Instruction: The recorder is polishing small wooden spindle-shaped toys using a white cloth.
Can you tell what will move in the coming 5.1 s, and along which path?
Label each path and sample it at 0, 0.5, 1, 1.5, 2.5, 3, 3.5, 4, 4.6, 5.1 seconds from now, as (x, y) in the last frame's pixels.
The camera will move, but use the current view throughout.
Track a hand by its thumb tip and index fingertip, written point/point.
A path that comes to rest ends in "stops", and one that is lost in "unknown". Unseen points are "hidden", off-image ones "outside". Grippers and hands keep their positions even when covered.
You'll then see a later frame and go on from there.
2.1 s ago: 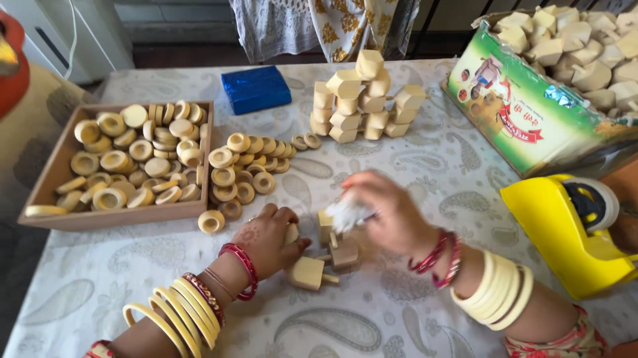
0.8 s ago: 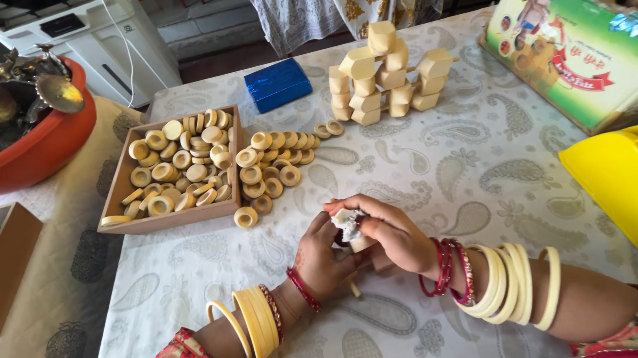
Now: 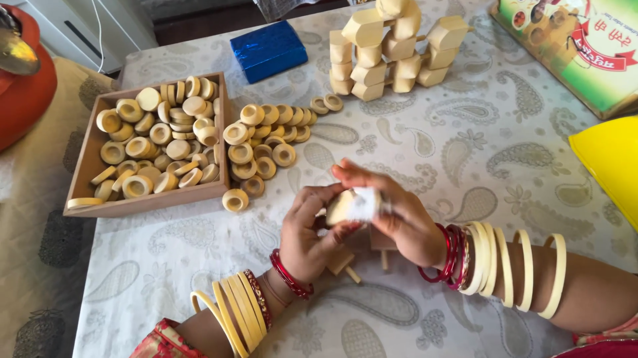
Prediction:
white polishing cloth: (363, 204) (360, 201) (371, 213) (361, 235) (366, 208) (366, 225) (386, 152) (370, 174) (365, 198) (376, 193)
wooden spindle toy: (341, 208) (347, 209) (351, 204) (344, 214) (371, 237) (375, 196) (378, 160) (364, 181) (360, 178) hidden
wooden spindle toy: (346, 199) (346, 199) (346, 199) (346, 199) (346, 199) (346, 199) (369, 206) (374, 233) (195, 270) (188, 280)
pinkish wooden spindle toy: (383, 240) (383, 240) (383, 240) (383, 240) (383, 240) (383, 240) (392, 255) (393, 279) (221, 302) (223, 293)
wooden spindle toy: (339, 261) (339, 261) (339, 261) (339, 261) (339, 261) (339, 261) (360, 267) (368, 286) (201, 330) (182, 324)
left hand: (351, 229)/(339, 187) (351, 234)/(347, 229) (332, 215)/(336, 214) (342, 234)/(346, 223) (358, 235)/(343, 226) (350, 237)/(343, 226) (390, 292)/(394, 228) (391, 310)/(390, 258) (229, 330)/(232, 268) (384, 222)/(357, 181)
right hand: (365, 217)/(343, 191) (363, 210)/(334, 195) (359, 222)/(349, 192) (350, 243)/(331, 198) (360, 202)/(344, 212) (354, 223)/(345, 214) (380, 147)/(378, 140) (365, 171)/(361, 162) (368, 203)/(352, 180) (373, 200)/(365, 175)

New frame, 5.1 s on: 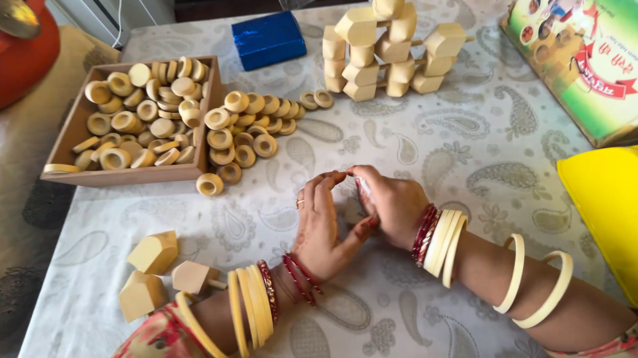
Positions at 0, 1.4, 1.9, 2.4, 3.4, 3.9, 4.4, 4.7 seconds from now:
white polishing cloth: (364, 187) (364, 181) (341, 217) (377, 211) (360, 201) (367, 190) (373, 180) (376, 174)
wooden spindle toy: hidden (355, 199) (353, 199) (350, 199) (348, 199) (362, 192) (348, 182) (359, 177)
left hand: (365, 219)/(341, 173) (355, 219)/(341, 163) (363, 224)/(348, 164) (353, 219)/(352, 170) (355, 213)/(337, 147) (353, 210)/(344, 159) (338, 192)/(341, 165) (332, 188)/(340, 175)
right hand: (359, 194)/(354, 167) (366, 188)/(353, 164) (359, 203)/(349, 194) (383, 212)/(370, 210) (366, 190)/(350, 169) (384, 167)/(373, 153) (367, 190)/(336, 161) (390, 174)/(364, 150)

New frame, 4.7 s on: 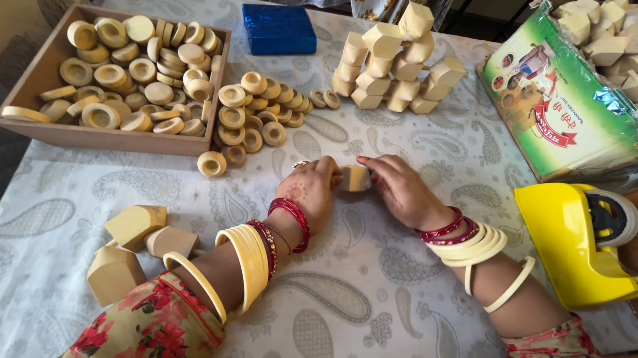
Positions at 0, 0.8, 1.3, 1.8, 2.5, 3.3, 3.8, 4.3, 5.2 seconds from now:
white polishing cloth: (370, 179) (370, 175) (359, 181) (367, 179) (370, 190) (373, 204) (376, 202) (378, 203) (390, 190)
wooden spindle toy: (354, 179) (353, 184) (351, 188) (350, 179) (336, 183) (356, 192) (357, 193) (357, 189) (364, 185)
left hand: (327, 185)/(335, 175) (336, 182)/(327, 186) (342, 188)/(331, 185) (359, 203)/(340, 160) (345, 202)/(329, 138) (344, 200)/(358, 149) (364, 200)/(357, 178) (362, 196)/(353, 177) (362, 200)/(357, 166)
right hand: (381, 181)/(364, 155) (378, 180)/(372, 163) (356, 200)/(351, 155) (363, 189)/(363, 168) (375, 189)/(355, 172) (366, 188)/(357, 164) (370, 189)/(367, 163) (380, 179)/(376, 155) (385, 176)/(380, 150)

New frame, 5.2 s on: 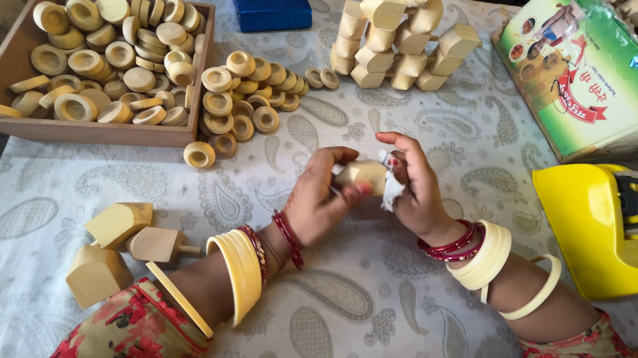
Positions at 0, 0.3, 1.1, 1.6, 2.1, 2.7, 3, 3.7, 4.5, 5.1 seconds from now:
white polishing cloth: (392, 184) (390, 197) (381, 202) (382, 173) (405, 150) (374, 165) (374, 179) (359, 196) (356, 199) (373, 180)
wooden spindle toy: (363, 178) (368, 186) (361, 187) (349, 169) (344, 174) (326, 159) (346, 186) (339, 191) (338, 195) (356, 207)
left hand: (361, 195)/(355, 158) (360, 195)/(362, 169) (356, 176)/(357, 177) (333, 183)/(354, 157) (332, 149)/(344, 164) (313, 151)/(321, 145) (350, 195)/(348, 156) (349, 210)/(349, 173) (346, 209)/(345, 170) (355, 219)/(346, 173)
right hand: (386, 168)/(380, 139) (384, 173)/(378, 147) (385, 177)/(381, 154) (386, 151)/(374, 132) (411, 149)/(411, 118) (375, 172)/(362, 145) (377, 176)/(371, 167) (367, 195)/(353, 190) (360, 191)/(352, 183) (369, 186)/(364, 172)

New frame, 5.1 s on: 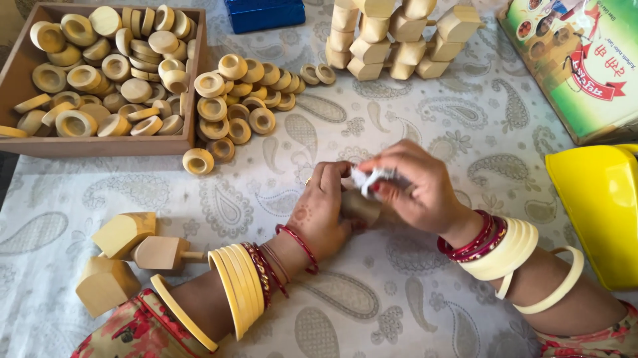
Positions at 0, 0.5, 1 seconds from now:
white polishing cloth: (373, 179) (379, 172) (386, 156)
left hand: (360, 218)/(349, 173) (361, 225)/(357, 184) (350, 217)/(353, 183)
right hand: (370, 185)/(363, 172) (372, 183)/(366, 176) (378, 166)/(371, 159)

